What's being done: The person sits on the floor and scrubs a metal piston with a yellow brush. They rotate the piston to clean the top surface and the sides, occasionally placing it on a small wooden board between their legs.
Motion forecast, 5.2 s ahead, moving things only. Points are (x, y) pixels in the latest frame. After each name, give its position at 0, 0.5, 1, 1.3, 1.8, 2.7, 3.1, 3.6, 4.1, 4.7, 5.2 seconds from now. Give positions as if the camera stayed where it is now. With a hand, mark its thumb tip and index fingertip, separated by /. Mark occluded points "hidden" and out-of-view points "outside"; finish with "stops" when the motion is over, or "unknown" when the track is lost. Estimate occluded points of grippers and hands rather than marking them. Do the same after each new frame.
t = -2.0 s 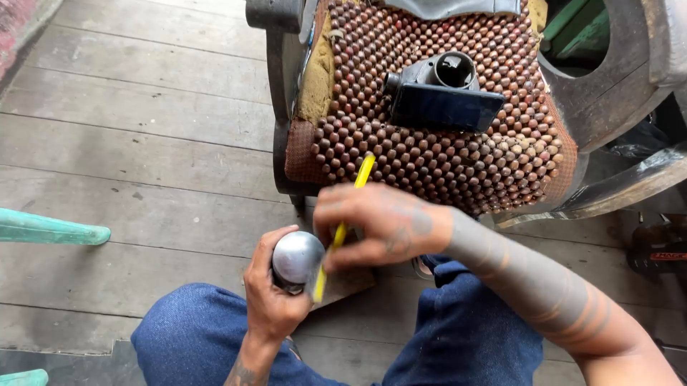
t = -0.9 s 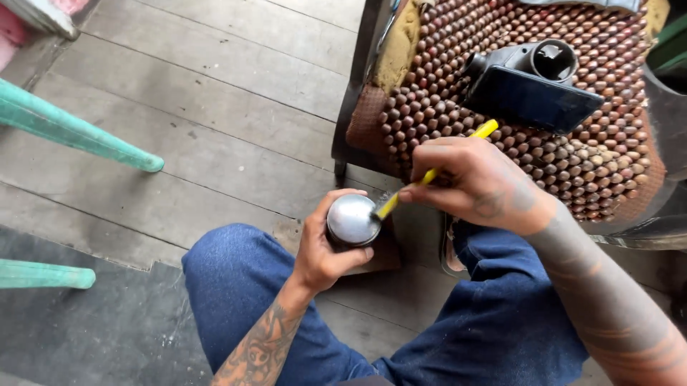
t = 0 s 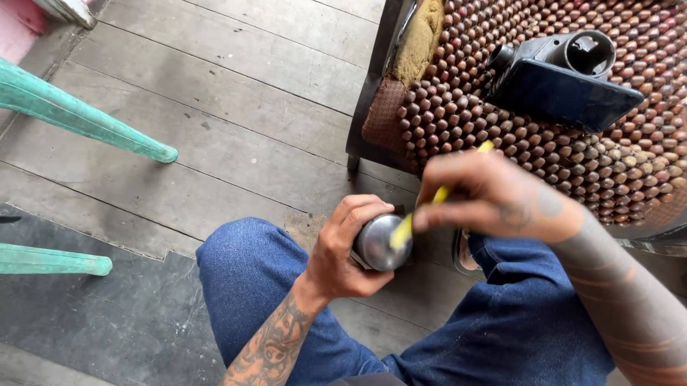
metal piston: (382, 242) (379, 244) (387, 241) (387, 235) (376, 219) (362, 214) (369, 224) (376, 215) (369, 211) (377, 222) (377, 219)
yellow brush: (440, 195) (453, 186) (445, 202) (440, 210) (454, 174) (426, 192) (428, 191) (440, 180) (445, 174) (459, 159) (440, 174)
left hand: (395, 262)/(391, 208) (391, 261)/(385, 209) (396, 254)/(397, 209) (397, 241)/(395, 200) (388, 240)/(381, 189) (329, 199)/(380, 185) (336, 202)/(393, 196) (349, 198)/(385, 191) (340, 196)/(370, 186) (341, 200)/(374, 194) (344, 204)/(371, 193)
right hand: (418, 228)/(434, 221) (424, 217)/(442, 210) (417, 240)/(438, 228) (417, 245)/(433, 233) (419, 197)/(435, 190) (403, 212)/(404, 205) (405, 214)/(406, 206) (410, 200)/(414, 193) (415, 196)/(417, 189) (426, 177)/(431, 175) (410, 194)/(420, 191)

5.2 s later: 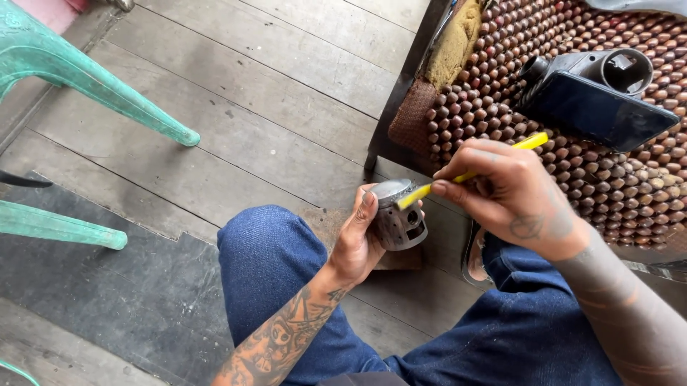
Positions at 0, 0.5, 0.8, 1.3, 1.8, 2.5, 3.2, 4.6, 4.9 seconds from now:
yellow brush: (469, 174) (475, 171) (485, 163) (486, 164) (490, 167) (488, 172) (495, 164) (480, 168) (491, 161)
right hand: (437, 192)/(447, 189) (438, 189)/(451, 187) (449, 177)/(459, 173) (451, 180)/(461, 176) (449, 185)/(463, 185) (448, 190)/(463, 191) (454, 181)/(471, 183) (443, 183)/(459, 181) (455, 176)/(468, 172)

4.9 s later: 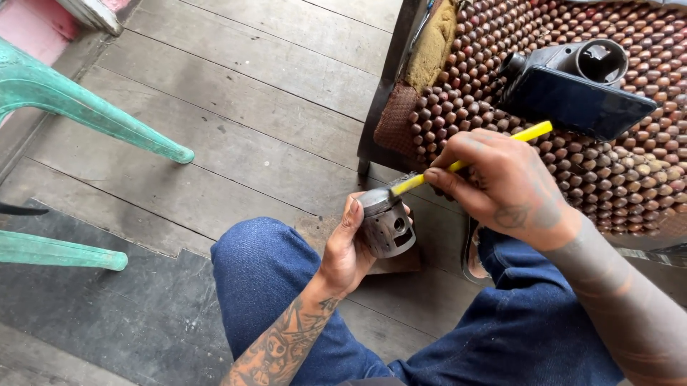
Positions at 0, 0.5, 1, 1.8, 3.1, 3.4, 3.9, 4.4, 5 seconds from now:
metal piston: (385, 223) (388, 224) (374, 211) (382, 218) stops
yellow brush: (468, 161) (452, 170) (405, 198) (400, 179) (401, 206) (404, 202) (401, 205) (403, 203) (401, 193)
left hand: (355, 204)/(379, 200) (359, 206)/(390, 193) (341, 197)/(361, 188) (356, 212)/(365, 186) stops
right hand: (435, 178)/(447, 173) (421, 191)/(432, 184) (403, 208)/(421, 208) (401, 185)/(411, 197) (402, 215)/(411, 212) (408, 213)/(415, 208) (403, 214)/(413, 212) (405, 215)/(415, 209) (410, 209)/(417, 200)

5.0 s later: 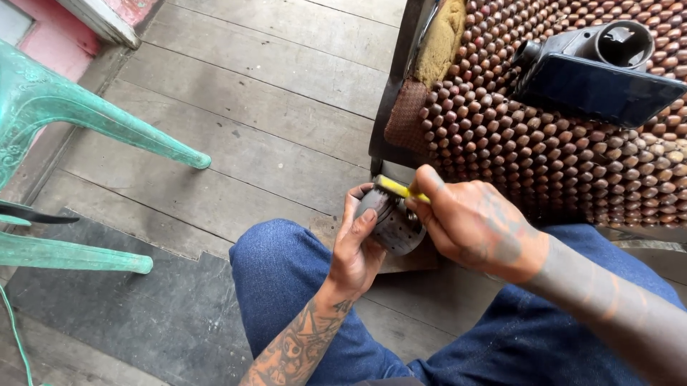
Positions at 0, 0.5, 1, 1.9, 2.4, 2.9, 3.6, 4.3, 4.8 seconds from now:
yellow brush: (409, 193) (410, 193) (412, 189) (412, 193) (414, 196) (410, 204) (409, 204) (440, 155) (450, 196)
left hand: (368, 214)/(374, 190) (366, 212)/(371, 190) (365, 216)/(374, 192) (366, 216)/(374, 192) (367, 221)/(373, 193) (365, 220)/(372, 194) (365, 221)/(372, 195) (351, 209)/(382, 187) (357, 199)/(380, 187)
right hand: (418, 208)/(426, 199) (416, 206)/(423, 198) (414, 201)/(422, 194) (416, 203)/(421, 196) (417, 209)/(422, 201) (414, 218)/(420, 210) (412, 217)/(419, 209) (448, 170)/(442, 164) (420, 230)/(422, 223)

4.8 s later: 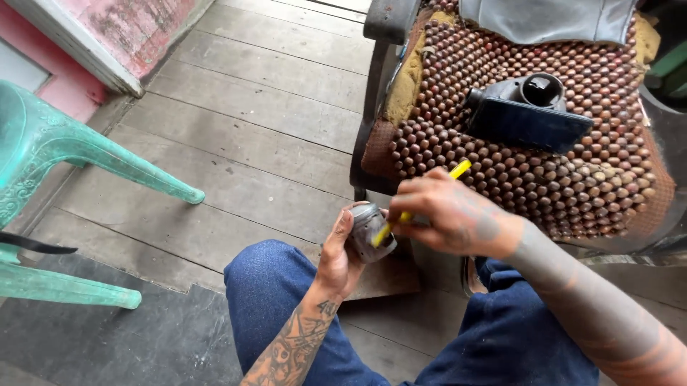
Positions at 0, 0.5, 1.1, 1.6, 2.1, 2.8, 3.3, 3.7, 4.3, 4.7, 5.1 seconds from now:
metal piston: (371, 233) (368, 230) (343, 238) (353, 226) (373, 226) (368, 227) (382, 227) (380, 225) (382, 227) (376, 231) (384, 224)
yellow brush: (419, 204) (419, 213) (400, 216) (423, 215) (412, 193) (407, 190) (430, 175) (419, 185) (423, 177) (416, 185) (416, 186)
left hand: (343, 212)/(364, 203) (340, 213)/(365, 205) (335, 222)/(359, 213) (345, 187)/(371, 198) (374, 187)/(386, 210) (368, 194)/(376, 213) (378, 195)/(402, 217) (380, 193)/(400, 211) (376, 194)/(401, 215) (375, 198)/(387, 220) (382, 191)/(396, 212)
right hand: (395, 233)/(398, 228) (401, 237)/(403, 223) (389, 252)/(382, 248) (414, 249)/(406, 245) (393, 223)/(396, 217) (394, 220)/(395, 215) (416, 205)/(406, 201) (408, 219)/(401, 214) (409, 209)/(400, 202) (397, 213)/(399, 211) (396, 213)/(397, 217)

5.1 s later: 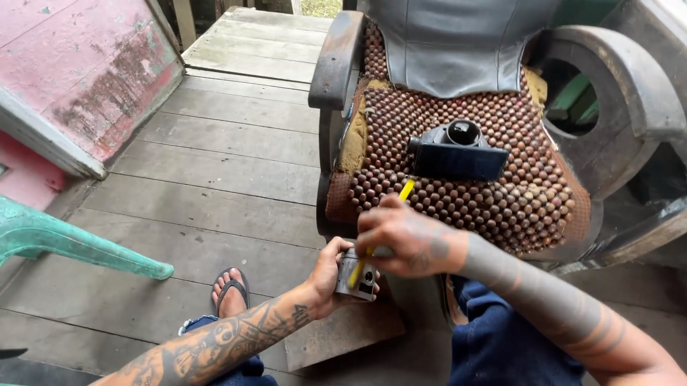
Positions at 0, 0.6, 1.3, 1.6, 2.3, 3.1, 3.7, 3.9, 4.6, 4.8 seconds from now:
yellow brush: (380, 234) (391, 219) (377, 253) (381, 241) (379, 255) (376, 251) (377, 253) (383, 237) (382, 228) (383, 238)
right hand: (366, 262)/(367, 265) (377, 248)/(375, 244) (365, 279)/(367, 280) (365, 271)/(368, 267) (365, 285)/(371, 283) (367, 281)/(359, 279) (370, 281)/(359, 278) (368, 269)/(360, 266) (367, 257)/(368, 251) (369, 267)/(371, 265)

